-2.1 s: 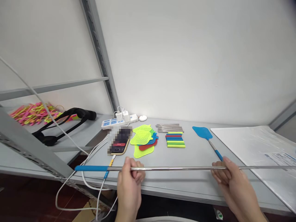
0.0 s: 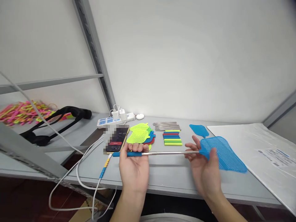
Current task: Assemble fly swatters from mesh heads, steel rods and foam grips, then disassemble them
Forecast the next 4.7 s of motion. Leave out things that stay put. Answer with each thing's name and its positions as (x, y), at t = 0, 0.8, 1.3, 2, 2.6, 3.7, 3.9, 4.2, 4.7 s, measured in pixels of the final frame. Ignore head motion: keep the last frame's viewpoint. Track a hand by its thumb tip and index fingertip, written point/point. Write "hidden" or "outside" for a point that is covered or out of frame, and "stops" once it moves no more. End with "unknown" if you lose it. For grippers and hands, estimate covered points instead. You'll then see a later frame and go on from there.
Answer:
blue fly swatter: (180, 153) (175, 149) (203, 153) (192, 144) (189, 151) (179, 144) (180, 147) (178, 146) (169, 130)
left hand: (130, 143)/(130, 151) (120, 143)/(118, 155) (132, 145)/(132, 151) (163, 165)/(157, 179) (169, 166)/(173, 182) (167, 156)/(172, 171) (167, 160)/(171, 174) (167, 162)/(167, 176) (168, 140)/(176, 149)
right hand: (212, 145)/(198, 136) (216, 145)/(214, 141) (214, 142)/(199, 141) (209, 120)/(207, 128) (199, 119)/(200, 131) (197, 121)/(187, 121) (196, 127)/(186, 126) (191, 122)/(177, 123) (168, 135)/(162, 137)

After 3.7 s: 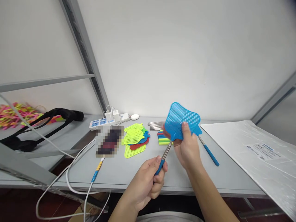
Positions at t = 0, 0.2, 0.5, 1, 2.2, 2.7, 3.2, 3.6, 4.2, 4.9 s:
blue fly swatter: (171, 144) (174, 147) (173, 145) (165, 129) (205, 138) (197, 136) (195, 136) (197, 135) (195, 128) (193, 128)
blue fly swatter: (202, 142) (202, 142) (202, 142) (202, 142) (202, 142) (195, 136) (192, 136) (192, 136) (190, 132) (185, 130)
left hand: (160, 156)/(165, 170) (160, 160)/(164, 174) (159, 162)/(160, 176) (161, 140)/(169, 148) (163, 150)/(166, 144) (164, 151)/(166, 146) (164, 152)/(166, 147) (184, 155)/(187, 149) (205, 158)/(197, 144) (208, 157)/(198, 143)
right hand: (188, 121)/(178, 120) (186, 126)/(177, 125) (182, 122)/(168, 123) (161, 135)/(155, 137) (204, 147)/(206, 142) (198, 145)/(198, 139) (198, 142)/(196, 138) (198, 142)/(197, 138) (197, 141)/(194, 137) (197, 143)/(195, 139)

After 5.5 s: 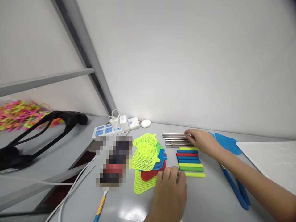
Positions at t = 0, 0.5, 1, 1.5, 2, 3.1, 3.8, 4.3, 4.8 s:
yellow-green foam grip: (192, 175) (190, 177) (179, 189) (176, 187) (176, 199) (176, 199) (177, 199) (175, 200) (173, 202)
telescopic steel rod: hidden (175, 132) (236, 160) (218, 176) (210, 181) (186, 195) (185, 191) (182, 189) (178, 189)
left hand: (185, 183)/(185, 175) (180, 181)/(181, 182) (184, 193)/(184, 188) (181, 189)/(179, 179) (184, 203)/(177, 187) (181, 205)/(182, 196) (186, 202)/(190, 199) (185, 200)/(189, 184) (184, 200)/(187, 181)
right hand: (188, 135)/(186, 136) (176, 132)/(175, 133) (234, 154)/(238, 154) (214, 175)/(212, 178) (211, 192)/(211, 197) (190, 214)/(183, 202) (182, 181)/(186, 200) (169, 182)/(176, 201) (165, 183)/(172, 201)

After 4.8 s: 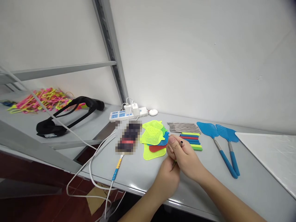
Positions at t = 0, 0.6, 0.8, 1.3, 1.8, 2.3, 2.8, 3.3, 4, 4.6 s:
yellow-green foam grip: (174, 163) (155, 148) (136, 139) (153, 175) (177, 166) (180, 168) (187, 194) outside (191, 202) (180, 183)
telescopic steel rod: (179, 149) (154, 132) (132, 120) (155, 148) (188, 152) (191, 158) (205, 182) (225, 213) outside outside
yellow-green mesh swatter head: (152, 136) (152, 136) (149, 133) (155, 130) (217, 134) (229, 140) (245, 150) (264, 168) outside hidden
left hand: (183, 159)/(186, 148) (162, 144)/(162, 145) (141, 131)/(143, 134) (156, 160)/(163, 163) (185, 161)/(185, 166) (190, 166)/(189, 171) (206, 191)/(203, 194) outside outside outside
right hand: (169, 138)/(174, 153) (161, 124)/(156, 122) (145, 140)/(150, 125) (158, 135)/(161, 120) (225, 128)/(217, 132) (236, 138)/(226, 135) (231, 158)/(226, 173) (254, 191)/(246, 209) outside outside/(255, 221)

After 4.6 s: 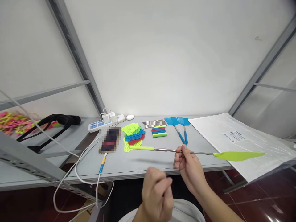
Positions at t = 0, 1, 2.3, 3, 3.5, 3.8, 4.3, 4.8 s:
yellow-green foam grip: (142, 148) (67, 178) (79, 172) (107, 165) (117, 166) (119, 165) (93, 165) (109, 161)
telescopic steel rod: (184, 152) (173, 154) (173, 158) (199, 150) (192, 152) (186, 155) (162, 152) (156, 152)
yellow-green mesh swatter head: (240, 156) (254, 140) (283, 145) outside (271, 139) (260, 144) (233, 139) (200, 144)
left hand: (163, 180)/(170, 178) (112, 158)/(113, 179) (145, 157)/(152, 167) (126, 155)/(128, 171) (130, 157)/(133, 171) (131, 157)/(137, 171) (111, 154)/(112, 168) (122, 150)/(129, 164)
right hand: (183, 147)/(176, 152) (219, 136)/(217, 142) (184, 151)/(175, 156) (232, 137)/(227, 144) (209, 142)/(202, 149) (186, 149)/(176, 148) (215, 136)/(199, 131) (181, 143)/(168, 139)

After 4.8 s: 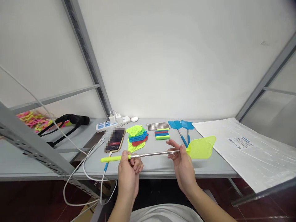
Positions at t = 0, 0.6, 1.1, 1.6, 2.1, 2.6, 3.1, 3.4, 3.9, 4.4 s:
yellow-green foam grip: (114, 158) (128, 137) (126, 129) (144, 136) (160, 145) (165, 140) (188, 132) (186, 135) (187, 139) (187, 139)
telescopic steel rod: (158, 154) (157, 133) (157, 130) (172, 130) (171, 137) (174, 130) (186, 128) (184, 130) stops
yellow-green mesh swatter head: (202, 148) (194, 122) (190, 126) (212, 114) (193, 119) (192, 112) (184, 119) (181, 123) stops
left hand: (126, 150)/(132, 163) (134, 133)/(137, 143) (137, 125)/(139, 134) (139, 133)/(140, 137) (155, 140)/(160, 151) (163, 137)/(166, 140) (162, 144)/(164, 142) (162, 146)/(165, 144) (184, 151)/(185, 138) (189, 146)/(187, 137)
right hand: (182, 146)/(170, 141) (193, 121)/(192, 120) (188, 125)/(187, 125) (195, 115)/(193, 118) (181, 123)/(177, 127) (166, 132)/(162, 136) (186, 131)/(186, 134) (183, 133)/(185, 134) (191, 135)/(188, 132) (191, 145)/(187, 135)

